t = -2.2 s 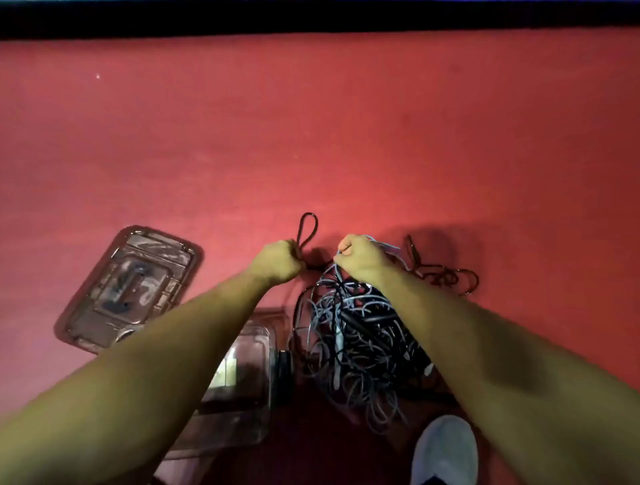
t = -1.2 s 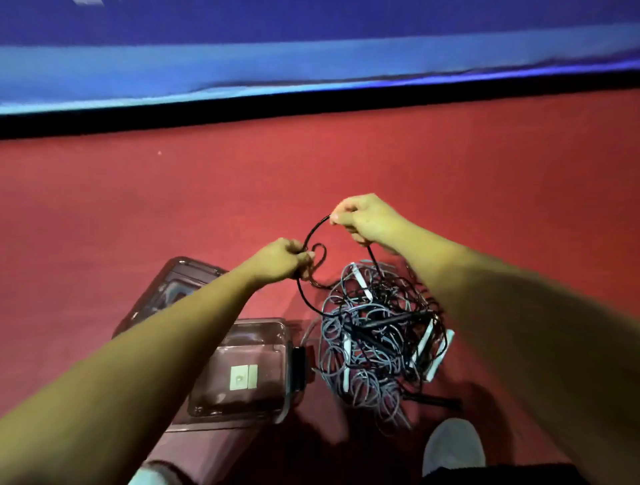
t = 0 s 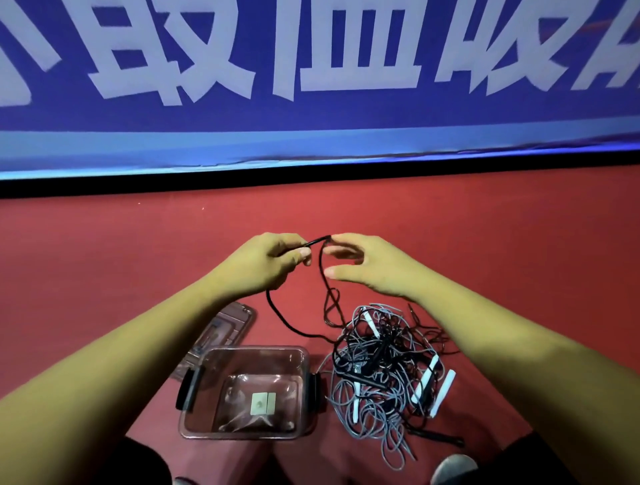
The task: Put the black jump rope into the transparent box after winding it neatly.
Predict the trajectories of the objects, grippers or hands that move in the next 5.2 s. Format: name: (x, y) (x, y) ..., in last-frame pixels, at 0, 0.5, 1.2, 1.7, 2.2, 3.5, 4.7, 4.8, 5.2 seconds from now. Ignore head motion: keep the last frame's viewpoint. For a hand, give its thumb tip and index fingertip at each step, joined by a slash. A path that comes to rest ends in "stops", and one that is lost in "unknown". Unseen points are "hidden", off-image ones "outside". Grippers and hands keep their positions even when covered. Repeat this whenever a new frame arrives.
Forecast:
black jump rope: (318, 241) (327, 231) (335, 195) (322, 211) (332, 239) (332, 268) (348, 241) (332, 227) (330, 246)
left hand: (307, 248)/(306, 263) (286, 271)/(278, 285) (292, 238)/(292, 250) (304, 247)/(296, 264) (321, 237)/(323, 253) (327, 266)/(318, 283) (320, 306)/(312, 328) (313, 281)/(315, 296) (329, 248)/(320, 271)
right hand: (325, 278)/(326, 240) (365, 211)/(362, 228) (399, 197)/(395, 213) (364, 189)/(362, 200) (329, 214)/(330, 233) (343, 281)/(332, 238) (397, 180)/(391, 193) (415, 177)/(401, 187) (324, 255)/(327, 263)

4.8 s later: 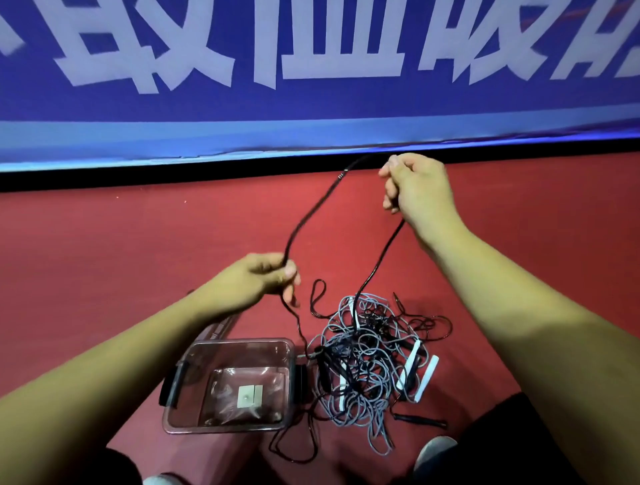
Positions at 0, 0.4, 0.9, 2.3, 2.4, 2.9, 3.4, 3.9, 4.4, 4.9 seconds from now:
black jump rope: (310, 215) (307, 235) (311, 228) (329, 250) (331, 252) (319, 278) (321, 261) (310, 260) (272, 266) (293, 244)
left hand: (293, 271)/(295, 286) (306, 237)/(297, 261) (303, 244)/(309, 260) (323, 265)/(327, 278) (328, 273)/(327, 283) (305, 229)/(307, 235) (281, 212)/(282, 226) (286, 204)/(283, 216) (262, 194)/(264, 200) (266, 178)/(286, 193)
right hand: (393, 163)/(379, 173) (302, 244)/(305, 252) (330, 232)/(330, 182) (342, 187)/(333, 197) (342, 189)/(334, 201) (307, 270)/(316, 275) (329, 280)/(334, 275) (328, 247)/(324, 259) (278, 286)/(279, 285) (278, 257)/(286, 267)

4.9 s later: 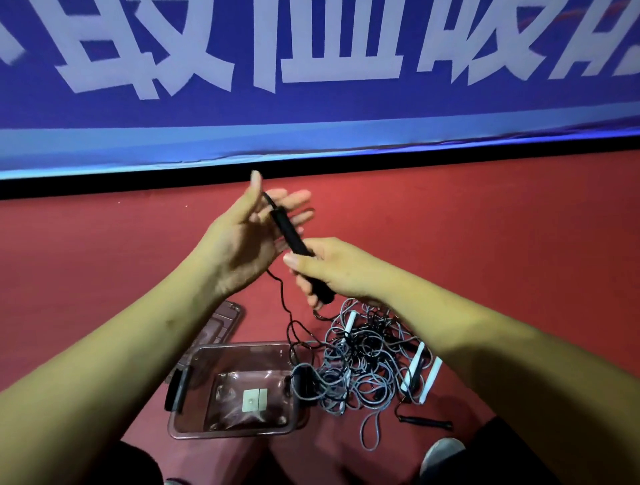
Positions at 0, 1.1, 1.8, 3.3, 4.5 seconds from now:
black jump rope: (298, 248) (262, 247) (259, 247) (244, 231) (224, 263)
left hand: (271, 183)/(291, 198) (291, 246)/(280, 266) (279, 223)/(275, 242) (259, 196)/(260, 216) (260, 203)/(272, 196)
right hand: (284, 261)/(292, 271) (298, 244)/(306, 258) (296, 240)/(305, 250) (313, 233)/(322, 246) (290, 226)/(294, 239)

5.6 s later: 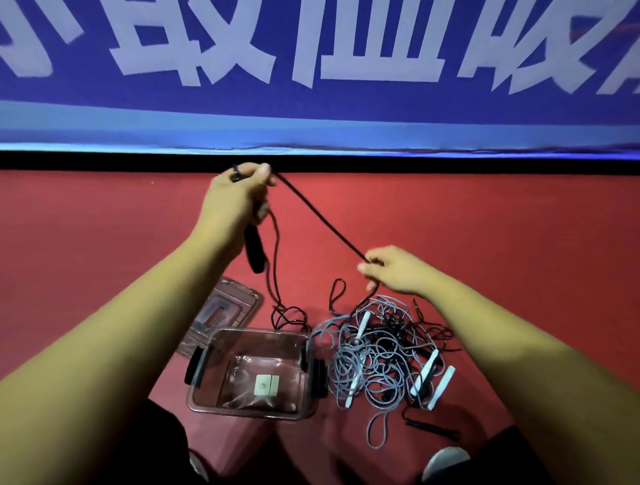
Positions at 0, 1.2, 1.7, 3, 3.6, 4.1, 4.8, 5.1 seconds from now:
black jump rope: (260, 230) (301, 249) (280, 215) (327, 307) (300, 294) (332, 265) (334, 255) (322, 201)
left hand: (268, 170)/(271, 184) (299, 194)/(310, 190) (217, 178)/(225, 175) (361, 285)/(365, 297) (342, 274)/(348, 280) (339, 275)/(347, 280) (332, 280)/(345, 283) (321, 242)/(326, 237)
right hand: (357, 267)/(371, 280) (320, 225)/(325, 243) (372, 247)/(379, 260) (354, 228)/(356, 232) (327, 239)/(335, 272) (373, 234)/(377, 247) (370, 220)/(378, 228) (384, 192)/(390, 205)

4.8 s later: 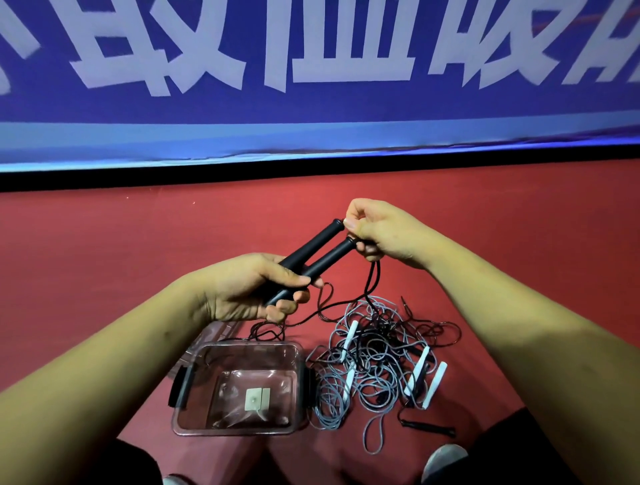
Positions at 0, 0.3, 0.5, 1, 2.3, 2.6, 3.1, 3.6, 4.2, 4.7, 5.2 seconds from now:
black jump rope: (310, 262) (292, 207) (267, 190) (224, 190) (190, 203) (196, 200) (291, 256) (308, 319) (287, 237) (249, 213) (248, 226)
left hand: (308, 289)/(323, 290) (293, 250)/(299, 244) (278, 216)/(284, 211) (247, 191)/(249, 185) (213, 196)/(204, 200) (223, 201)/(212, 203) (293, 279)/(296, 275) (279, 344)/(285, 329) (292, 273)/(288, 261) (261, 243)/(249, 222) (245, 254)/(239, 237)
right hand: (345, 223)/(353, 231) (357, 194)/(364, 207) (343, 209)/(343, 226) (292, 256)/(287, 274) (264, 286)/(282, 297) (271, 267)/(281, 284) (339, 243)/(347, 258) (322, 266)/(324, 269) (300, 259)/(299, 273) (287, 267)/(282, 280) (274, 289)/(297, 300)

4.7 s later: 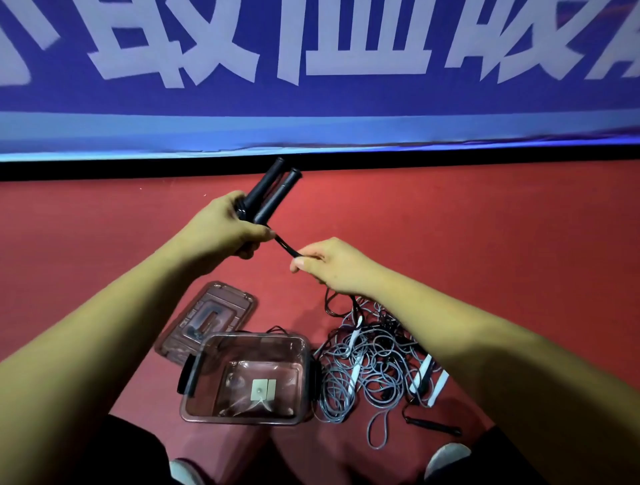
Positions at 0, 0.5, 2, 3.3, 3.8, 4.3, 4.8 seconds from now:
black jump rope: (260, 205) (259, 219) (302, 232) (320, 281) (292, 226) (261, 222) (319, 283)
left hand: (271, 236)/(260, 214) (255, 247)/(249, 229) (313, 258)/(290, 234) (327, 308)/(317, 279) (305, 255)/(293, 237) (257, 243)/(256, 217) (333, 309)/(317, 289)
right hand: (296, 260)/(291, 273) (283, 282)/(306, 294) (325, 254)/(317, 256) (325, 249)/(327, 246) (312, 249)/(311, 264) (296, 271)/(315, 277) (307, 242)/(312, 243)

